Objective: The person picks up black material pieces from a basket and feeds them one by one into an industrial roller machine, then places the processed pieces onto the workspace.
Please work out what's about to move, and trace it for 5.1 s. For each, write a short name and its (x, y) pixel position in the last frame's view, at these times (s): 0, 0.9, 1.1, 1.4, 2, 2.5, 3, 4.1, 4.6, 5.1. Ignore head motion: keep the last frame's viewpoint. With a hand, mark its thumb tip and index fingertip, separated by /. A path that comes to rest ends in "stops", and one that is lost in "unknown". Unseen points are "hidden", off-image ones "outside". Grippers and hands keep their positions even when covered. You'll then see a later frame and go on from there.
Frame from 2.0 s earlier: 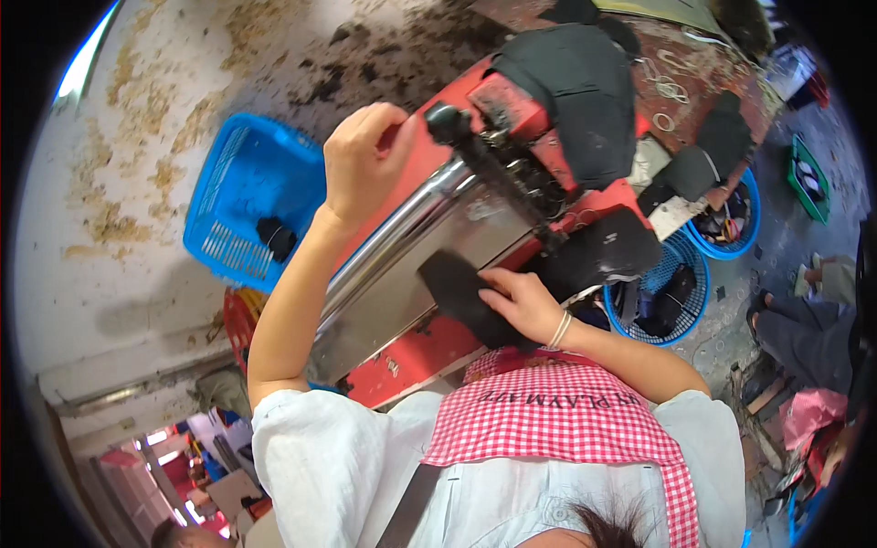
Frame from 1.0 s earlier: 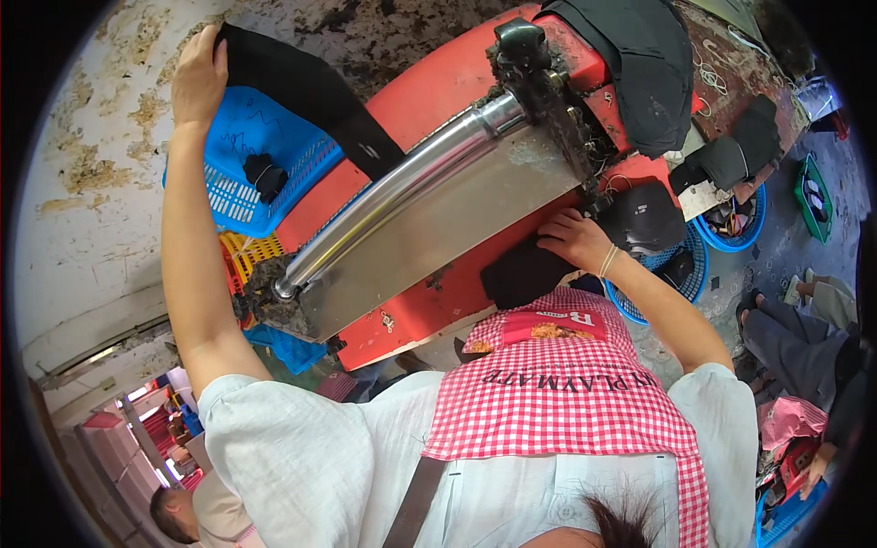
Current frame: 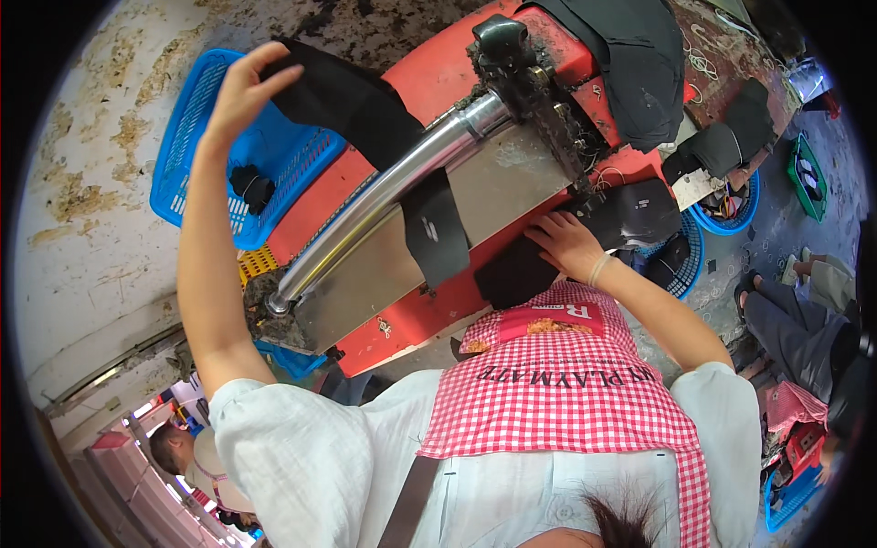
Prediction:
black fabric piece: (336, 79) (385, 117) (378, 106) (322, 67) hidden hidden hidden hidden hidden hidden
black fabric piece: (528, 267) (448, 248) (419, 194) (330, 123) hidden hidden hidden hidden hidden hidden
black fabric piece: hidden hidden hidden (526, 270) (466, 250) (399, 142) (341, 88) hidden hidden hidden
black fabric piece: hidden hidden hidden hidden hidden (526, 269) (489, 265) (309, 101) hidden hidden
black fabric piece: hidden hidden hidden hidden hidden hidden hidden (522, 285) (460, 246) (350, 118)
left hand: (294, 72)/(290, 55) (389, 155)/(383, 156) (336, 111)/(329, 101) (229, 59)/(223, 43) (376, 158)/(385, 154) (295, 74)/(290, 58) (263, 55)/(276, 33) (210, 42)/(212, 31) (379, 160)/(377, 154) (236, 66)/(232, 46)
right hand: (544, 255)/(534, 238) (488, 295)/(483, 274) (554, 278)/(549, 267) (550, 256)/(538, 243) (463, 251)/(469, 227) (547, 254)/(540, 238) (511, 263)/(508, 240) (531, 274)/(527, 264) (484, 278)/(484, 246) (548, 258)/(537, 243)

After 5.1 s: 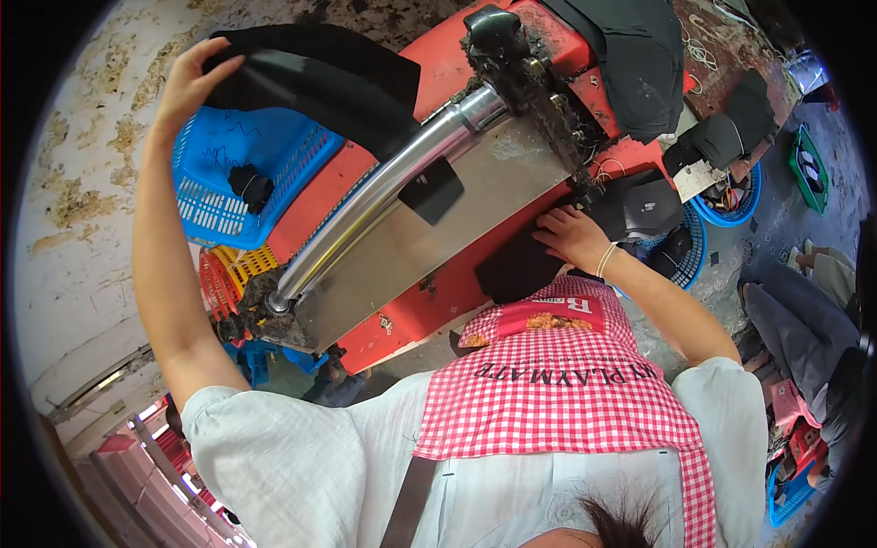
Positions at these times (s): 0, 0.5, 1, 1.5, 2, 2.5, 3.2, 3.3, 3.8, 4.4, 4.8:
black fabric piece: (349, 112) (375, 97) hidden hidden hidden hidden hidden hidden hidden hidden hidden
black fabric piece: (528, 263) (515, 282) (443, 238) (330, 113) hidden hidden hidden hidden hidden hidden hidden
black fabric piece: hidden hidden hidden (527, 269) (447, 239) (341, 120) hidden hidden hidden hidden hidden
black fabric piece: hidden hidden hidden hidden hidden (526, 261) (447, 247) (443, 241) (331, 108) hidden hidden
black fabric piece: hidden hidden hidden hidden hidden hidden hidden hidden (525, 259) (521, 278) (476, 256)
left hand: (235, 62)/(230, 43) (318, 99)/(340, 87) (382, 143)/(375, 135) (225, 57)/(222, 37) (384, 151)/(382, 151) (219, 52)/(211, 48) (382, 158)/(385, 153) (377, 156)/(373, 146) (268, 22)/outside outside (525, 72)/(513, 69)
right hand: (550, 251)/(539, 236) (527, 277)/(524, 261) (503, 301)/(494, 285) (540, 261)/(535, 248) (477, 295)/(475, 275) (541, 248)/(530, 236) (458, 253)/(457, 243) (474, 289)/(474, 280) (537, 234)/(527, 222) (550, 278)/(544, 264) (491, 253)/(487, 231)

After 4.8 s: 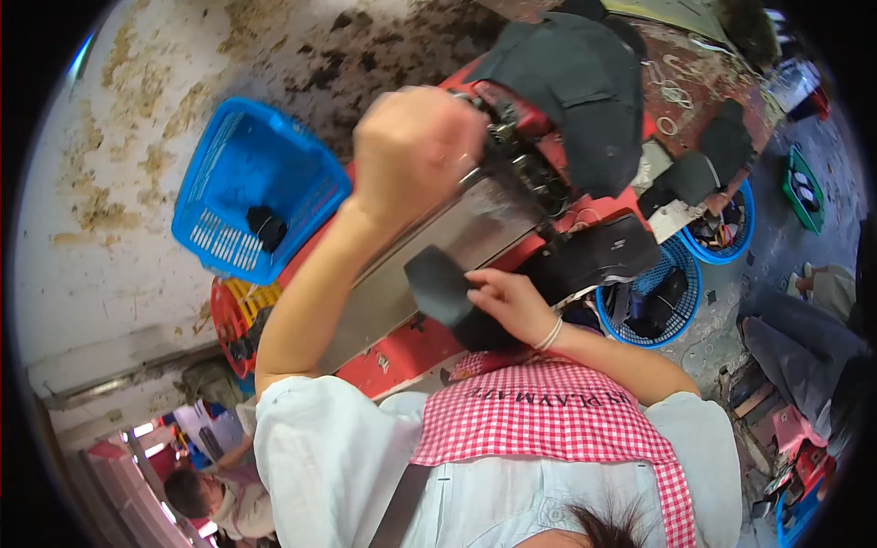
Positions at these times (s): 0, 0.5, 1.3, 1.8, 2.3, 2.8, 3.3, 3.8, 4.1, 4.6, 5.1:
black fabric piece: (459, 301) (402, 235) (377, 198) (385, 202) (388, 187) (365, 161) (340, 135) hidden hidden hidden hidden
black fabric piece: hidden (508, 302) (508, 302) (508, 302) (505, 314) (432, 259) (345, 167) hidden hidden hidden hidden
black fabric piece: hidden hidden hidden hidden hidden hidden (511, 306) (442, 286) (407, 235) (298, 167) hidden
black fabric piece: hidden hidden hidden hidden hidden hidden hidden hidden hidden (506, 314) (448, 283)
left hand: (482, 139)/(472, 137) (353, 171)/(347, 167) (381, 144)/(391, 136) (393, 181)/(410, 167) (379, 199)/(389, 198) (367, 193)/(363, 181) (238, 107)/(237, 92) (392, 207)/(395, 202) (334, 153)/(330, 140) (224, 101)/(224, 90) (387, 199)/(387, 193)
right hand: (470, 298)/(468, 279) (530, 305)/(522, 294) (549, 282)/(536, 272) (553, 287)/(534, 276) (498, 296)/(497, 281) (521, 335)/(514, 325) (528, 304)/(518, 292) (448, 298)/(444, 281) (534, 303)/(527, 291) (527, 310)/(512, 300) (475, 333)/(471, 315)

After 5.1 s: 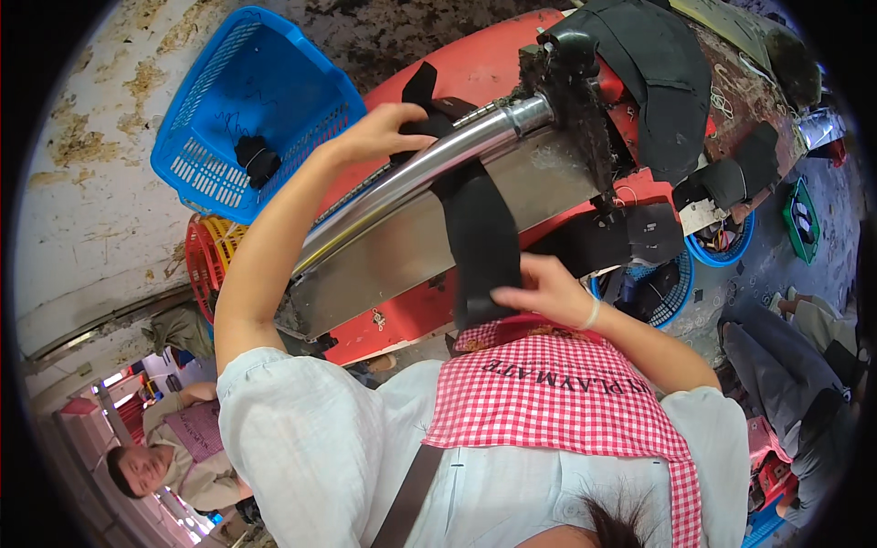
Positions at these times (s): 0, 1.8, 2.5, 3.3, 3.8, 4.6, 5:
black fabric piece: (480, 240) (408, 53) hidden hidden hidden hidden hidden
black fabric piece: (582, 244) (391, 89) hidden hidden hidden hidden hidden
black fabric piece: hidden (539, 273) (504, 272) (423, 142) (373, 57) hidden hidden
black fabric piece: hidden hidden hidden (536, 274) (545, 268) (494, 241) (465, 178)
black fabric piece: hidden hidden hidden hidden hidden (493, 185) (565, 257)
left hand: (424, 136)/(422, 129) outside (448, 128)/(436, 136) (322, 20)/outside (327, 0)/outside (439, 135)/(431, 135) (370, 57)/(382, 26)
right hand: (505, 298)/(499, 278) (556, 264)/(548, 252) (518, 278)/(513, 267) (561, 259)/(554, 246) (576, 260)/(572, 253) (530, 235)/(533, 225) (594, 259)/(597, 244)

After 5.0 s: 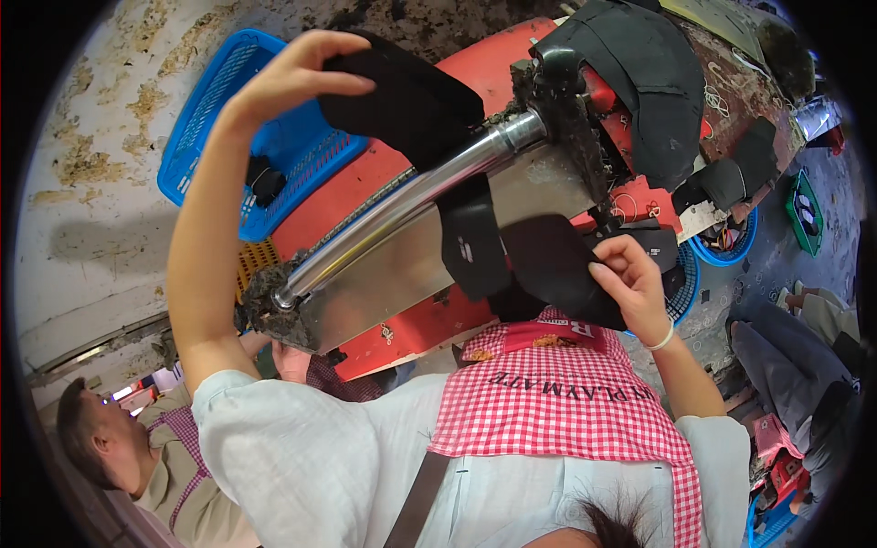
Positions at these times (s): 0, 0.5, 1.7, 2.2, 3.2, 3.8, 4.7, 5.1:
black fabric piece: (562, 270) (498, 248) (395, 98) hidden hidden hidden hidden hidden
black fabric piece: hidden (612, 254) (487, 262) (453, 199) hidden hidden hidden hidden
black fabric piece: hidden hidden hidden (539, 285) (454, 221) (333, 102) hidden hidden
black fabric piece: hidden hidden hidden hidden (553, 272) (528, 305) (416, 150) (391, 108)
black fabric piece: hidden hidden hidden hidden hidden hidden (532, 289) (504, 285)
left hand: (358, 86)/(368, 52) (421, 134)/(430, 134) (395, 147)/(406, 148) (351, 86)/(353, 66) (392, 128)/(390, 107) (248, 28)/(254, 4) (322, 59)/(318, 43) (343, 65)/(354, 56)
right hand: (591, 270)/(593, 255) (507, 255)/(510, 215) (498, 258)/(502, 235) (549, 286)/(544, 267) (544, 310)/(540, 295) (530, 306)/(526, 295) (540, 275)/(531, 261) (524, 277)/(519, 257)

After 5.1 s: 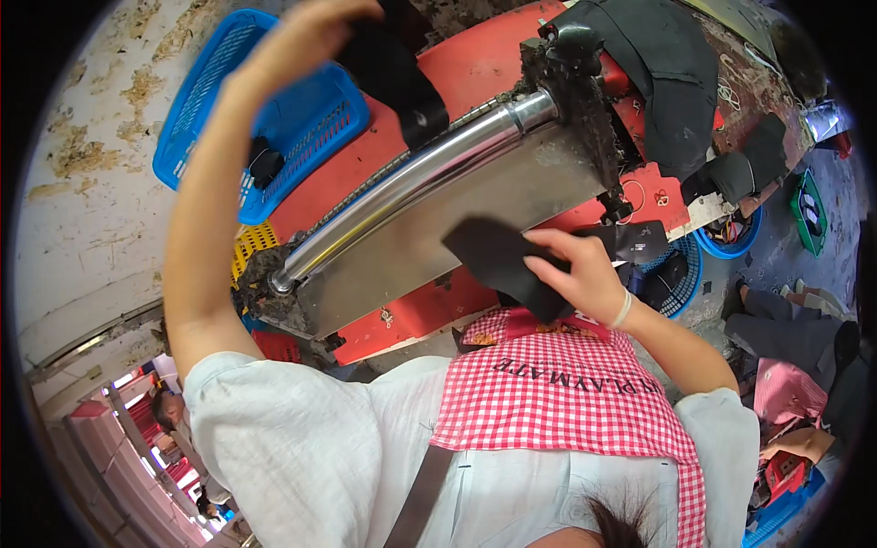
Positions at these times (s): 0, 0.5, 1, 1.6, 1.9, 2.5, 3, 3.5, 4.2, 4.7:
stack of black fabric pieces: (671, 75) (671, 75) (671, 75) (671, 75) (671, 75) (697, 69) (727, 47) (805, 115) (790, 258) (754, 282)
black fabric piece: (510, 267) (467, 176) (365, 67) hidden hidden hidden hidden hidden hidden hidden
black fabric piece: hidden (553, 268) (571, 262) (492, 218) (455, 160) outside hidden hidden hidden hidden
left hand: (348, 38)/(360, 29) (387, 93)/(381, 71) outside (429, 138)/(427, 129) (364, 75)/(367, 47) unknown
right hand: (531, 259)/(527, 238) (556, 276)/(552, 261) (545, 269)/(539, 257) (501, 239)/(497, 219) (640, 236)/(633, 226) (668, 151)/(661, 147) (715, 114)/(703, 94) unknown

